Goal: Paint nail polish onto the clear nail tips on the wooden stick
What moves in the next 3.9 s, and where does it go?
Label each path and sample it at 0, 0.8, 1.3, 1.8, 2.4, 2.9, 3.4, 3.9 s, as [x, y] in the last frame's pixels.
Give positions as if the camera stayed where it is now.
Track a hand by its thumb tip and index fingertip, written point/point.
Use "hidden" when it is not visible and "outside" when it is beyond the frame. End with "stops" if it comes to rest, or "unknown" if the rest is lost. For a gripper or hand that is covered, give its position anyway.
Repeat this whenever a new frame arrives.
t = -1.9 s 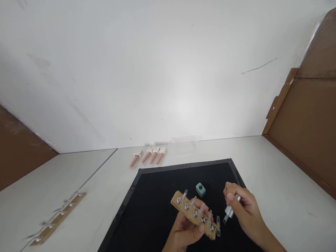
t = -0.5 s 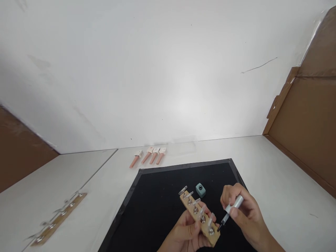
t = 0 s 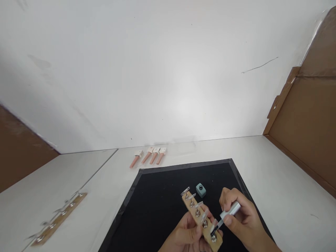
wooden stick with clear nail tips: [202, 218] [200, 221] [195, 218] [195, 241] [191, 235] [197, 233] [198, 237] [201, 235]
nail polish brush with silver cap: [229, 215] [230, 207] [234, 198] [237, 207] [239, 204] [236, 210] [236, 200] [234, 205]
left hand: [204, 226]/[208, 214] [201, 230]/[208, 218] [206, 229]/[207, 215] [208, 234]/[210, 223] [206, 233]/[209, 222] [206, 234]/[211, 219] [211, 235]/[213, 223] [214, 237]/[216, 226]
right hand: [225, 216]/[226, 216] [225, 204]/[228, 207] [231, 193]/[233, 198] [234, 194]/[235, 210] [234, 193]/[236, 209] [225, 206]/[233, 219] [228, 192]/[233, 207] [222, 198]/[233, 214]

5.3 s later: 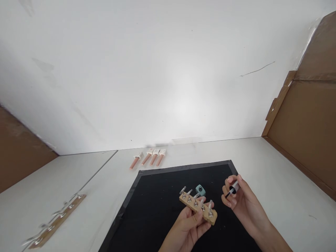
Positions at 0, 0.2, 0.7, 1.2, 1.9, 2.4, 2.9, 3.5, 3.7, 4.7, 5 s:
wooden stick with clear nail tips: [198, 207] [201, 207] [206, 213] [205, 211] [207, 211] [207, 212] [208, 211] [207, 211] [207, 211] [205, 210] [206, 208]
nail polish brush with silver cap: [234, 188] [234, 189] [235, 191] [235, 191] [229, 209] [229, 207] [223, 211] [224, 209] [225, 208] [227, 204] [222, 206]
left hand: [203, 206]/[204, 199] [204, 207]/[207, 199] [205, 212]/[215, 205] [204, 213]/[215, 204] [209, 206]/[211, 215] [210, 207]/[211, 213] [210, 205]/[213, 213] [210, 205]/[213, 213] [210, 206]/[212, 213] [206, 207]/[211, 209] [208, 204]/[213, 203]
right hand: [236, 176]/[228, 182] [236, 176]/[229, 184] [235, 176]/[231, 189] [236, 176]/[232, 189] [226, 206]/[223, 214] [227, 207]/[222, 214] [219, 211]/[218, 219] [218, 204]/[220, 217] [217, 201]/[221, 216] [222, 195]/[223, 210] [215, 207]/[216, 210]

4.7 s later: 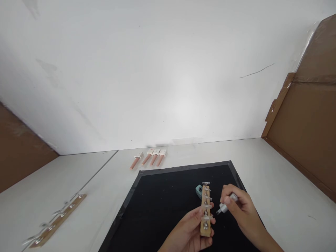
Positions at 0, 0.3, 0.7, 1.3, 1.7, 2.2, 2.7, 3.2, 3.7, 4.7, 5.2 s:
wooden stick with clear nail tips: [206, 209] [206, 207] [205, 206] [203, 207] [204, 206] [203, 207] [205, 205] [202, 206] [200, 205] stops
nail polish brush with silver cap: [227, 203] [222, 205] [221, 205] [228, 200] [224, 204] [228, 200] [222, 207] [226, 202] [232, 199] [229, 204] [229, 204]
left hand: [207, 206]/[211, 208] [208, 204]/[214, 203] [207, 203]/[213, 201] [204, 204]/[210, 201] [206, 203]/[211, 200] [204, 205]/[210, 202] [206, 204]/[212, 199] [204, 206]/[209, 198] [201, 208]/[206, 196] [200, 207]/[205, 194] [201, 205]/[205, 192]
right hand: [222, 194]/[223, 209] [215, 206]/[217, 209] [213, 203]/[216, 210] [219, 196]/[224, 207] [218, 201]/[221, 209] [219, 196]/[224, 206] [213, 205]/[218, 210] [219, 194]/[224, 205] [221, 193]/[229, 206] [221, 196]/[227, 207] [221, 197]/[227, 209]

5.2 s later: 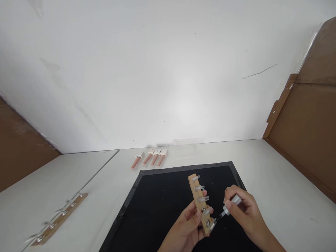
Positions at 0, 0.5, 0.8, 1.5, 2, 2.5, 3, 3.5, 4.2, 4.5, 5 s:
nail polish brush with silver cap: [230, 205] [228, 208] [227, 211] [228, 206] [226, 210] [231, 204] [229, 204] [230, 206] [231, 204] [226, 208] [225, 208]
right hand: [222, 198]/[228, 210] [219, 205]/[225, 215] [217, 207]/[223, 216] [218, 201]/[226, 213] [217, 206]/[224, 217] [222, 197]/[228, 210] [219, 196]/[226, 209] [222, 200]/[227, 212] [223, 197]/[228, 210] [217, 204]/[223, 215] [217, 203]/[223, 214]

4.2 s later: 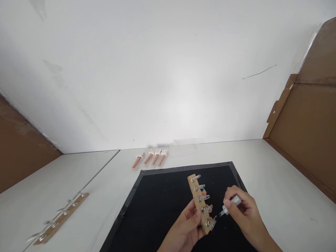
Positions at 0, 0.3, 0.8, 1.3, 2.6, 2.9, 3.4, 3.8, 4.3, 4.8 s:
right hand: [223, 197]/[228, 210] [217, 204]/[223, 215] [217, 203]/[223, 214] [217, 201]/[223, 212] [218, 195]/[227, 208] [220, 199]/[225, 211] [221, 197]/[226, 209] stops

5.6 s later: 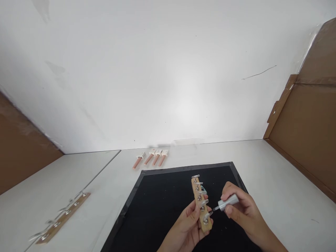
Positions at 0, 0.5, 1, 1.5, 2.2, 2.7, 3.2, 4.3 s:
wooden stick with clear nail tips: [201, 203] [202, 202] [200, 204] [203, 205] [202, 210] [202, 210] stops
left hand: [201, 203]/[207, 197] [200, 201]/[208, 197] [199, 202]/[207, 197] [202, 205]/[209, 199] [202, 211]/[209, 202] [202, 213]/[209, 201] [203, 212]/[209, 201] [203, 210]/[209, 198]
right hand: [226, 205]/[222, 205] [223, 210]/[219, 212] [225, 198]/[224, 204] [225, 203]/[220, 204] [228, 200]/[225, 204] [226, 202]/[224, 207] [225, 209]/[220, 211] [230, 209]/[224, 211]

